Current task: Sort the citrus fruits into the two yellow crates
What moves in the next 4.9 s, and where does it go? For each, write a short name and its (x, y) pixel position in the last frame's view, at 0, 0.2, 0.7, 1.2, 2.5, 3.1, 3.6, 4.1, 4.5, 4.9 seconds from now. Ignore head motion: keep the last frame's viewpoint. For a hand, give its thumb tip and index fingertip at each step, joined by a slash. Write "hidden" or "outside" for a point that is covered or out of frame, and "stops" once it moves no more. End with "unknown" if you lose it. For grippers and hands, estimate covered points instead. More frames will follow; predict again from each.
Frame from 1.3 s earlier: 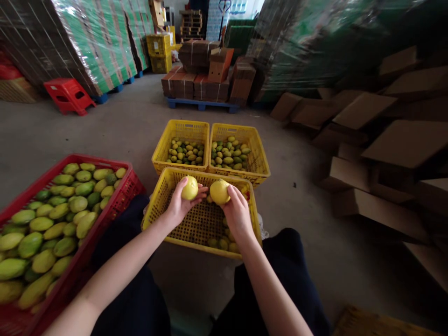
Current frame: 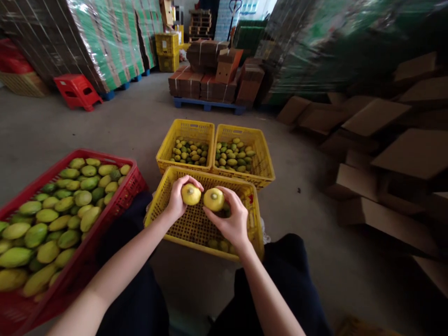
yellow lemon: (214, 199) (212, 200) (211, 199) (215, 201) (226, 200) (227, 200) (225, 200) (233, 201) (228, 199) (222, 199)
left hand: (188, 174)/(197, 187) (190, 178)/(199, 185) (188, 175)/(196, 182) (189, 183)/(194, 184) (189, 176)/(199, 180) (193, 177)/(200, 181) (191, 177)/(200, 179) (189, 177)/(194, 176) stops
right hand: (206, 206)/(216, 189) (203, 206)/(212, 190) (203, 205)/(215, 191) (217, 190)/(215, 195) (230, 188)/(227, 190) (233, 187)/(228, 189) (232, 186)/(224, 188) (242, 189)/(234, 185) (240, 188)/(231, 180) (237, 188)/(228, 181)

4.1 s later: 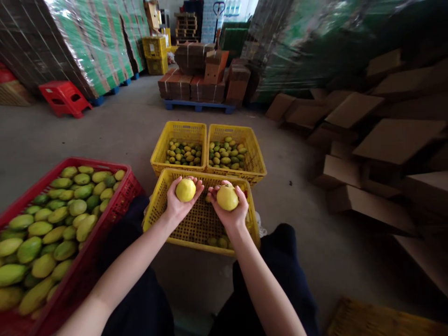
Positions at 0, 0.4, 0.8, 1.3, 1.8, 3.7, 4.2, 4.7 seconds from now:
yellow lemon: (227, 198) (222, 197) (216, 197) (212, 201) (191, 159) hidden hidden hidden
yellow lemon: (186, 190) (188, 190) (188, 189) (187, 192) (166, 186) hidden hidden hidden
left hand: (183, 178)/(187, 177) (181, 179)/(186, 173) (181, 179)/(187, 174) (183, 183)/(185, 179) (161, 179)/(165, 173) (181, 212)/(181, 213) (185, 211)/(184, 213) (223, 243)/(224, 234)
right hand: (234, 186)/(226, 183) (233, 185)/(223, 178) (230, 185)/(221, 179) (215, 188)/(212, 190) (200, 163)/(192, 165) (230, 199)/(228, 199) (220, 203)/(222, 198) (214, 216)/(216, 207)

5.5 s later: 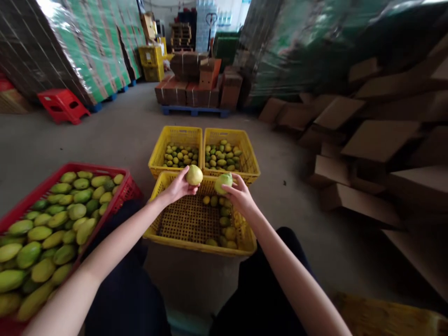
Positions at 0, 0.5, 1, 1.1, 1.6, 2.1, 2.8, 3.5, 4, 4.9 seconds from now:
pale yellow-green lemon: (195, 175) (194, 183) (195, 192) (196, 192) (194, 192) (194, 197) (195, 186) (186, 194) (188, 195) (185, 191)
green lemon: (223, 184) (212, 187) (215, 194) (216, 194) (213, 194) (210, 200) (215, 187) (210, 196) (210, 197) (209, 199)
left hand: (191, 166)/(200, 179) (198, 195)/(192, 174) (195, 200)/(196, 186) (197, 200)/(197, 186) (200, 204)/(194, 182) (193, 182)/(198, 198) (190, 188)/(193, 178) (184, 183)/(190, 187) (186, 181)/(193, 185) (182, 180)/(190, 181)
right hand: (222, 185)/(227, 176) (210, 195)/(212, 183) (215, 203)/(211, 197) (215, 203)/(211, 196) (208, 202)/(213, 185) (210, 188)/(205, 196) (215, 195)/(219, 182) (216, 187)/(211, 189) (213, 190)/(207, 190) (215, 185)/(208, 191)

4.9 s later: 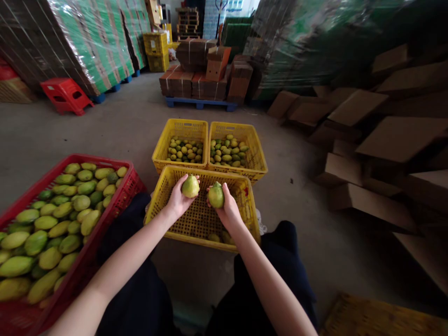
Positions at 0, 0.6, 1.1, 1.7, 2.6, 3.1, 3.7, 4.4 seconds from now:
pale yellow-green lemon: (190, 187) (189, 188) (193, 188) (194, 193) (200, 200) (209, 197) stops
green lemon: (216, 196) (221, 195) (220, 197) (219, 197) (199, 187) (194, 192) stops
left hand: (188, 175)/(196, 176) (188, 177)/(193, 179) (190, 176)/(193, 178) (190, 177)/(200, 182) (190, 179)/(202, 174) (191, 177)/(205, 181) (192, 180)/(202, 189) (197, 181)/(203, 190)
right hand: (222, 182)/(214, 187) (228, 181)/(219, 187) (223, 184)/(220, 186) (226, 183)/(215, 185) (194, 206)/(202, 187) (203, 202)/(210, 189) stops

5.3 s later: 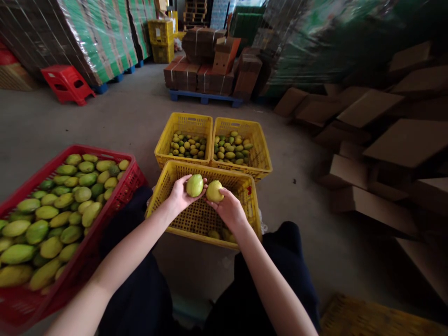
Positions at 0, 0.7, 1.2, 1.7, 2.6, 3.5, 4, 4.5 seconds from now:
pale yellow-green lemon: (215, 191) (225, 194) (225, 197) (223, 200) (222, 190) (230, 192) (228, 193) (197, 203)
green lemon: (195, 186) (195, 185) (196, 185) (195, 185) (203, 180) (199, 187) (200, 186) (178, 178)
left hand: (192, 176)/(198, 175) (194, 172)/(201, 174) (194, 171)/(201, 176) (195, 171)/(198, 175) (205, 176)/(203, 168) (195, 175)/(203, 170) (195, 175)/(204, 168) (173, 171)/(175, 162)
right hand: (219, 187)/(217, 187) (235, 179)/(221, 183) (232, 180)/(223, 188) (224, 185)/(223, 190) (225, 186)/(227, 183) (239, 181)/(232, 176) (233, 184)/(229, 176) (203, 181)/(203, 184)

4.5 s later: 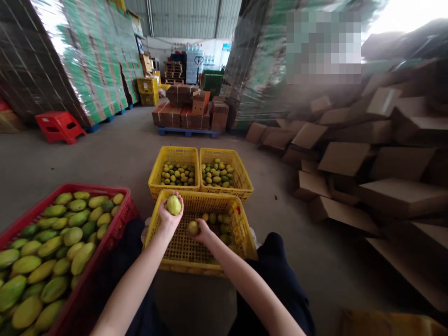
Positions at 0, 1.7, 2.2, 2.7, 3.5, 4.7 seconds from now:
yellow-green lemon: (213, 262) (213, 262) (213, 262) (213, 262) (210, 242) (206, 200)
oblong yellow-green lemon: (213, 218) (213, 218) (213, 218) (213, 218) hidden (221, 204)
left hand: (170, 198)/(171, 189) (212, 206)/(212, 210) (189, 256)/(187, 253) (193, 238)/(194, 238) (207, 252)/(210, 241) (212, 210)/(207, 194)
right hand: (197, 205)/(197, 208) (234, 208)/(234, 206) (213, 226)/(214, 226) (209, 219)/(213, 217) unknown

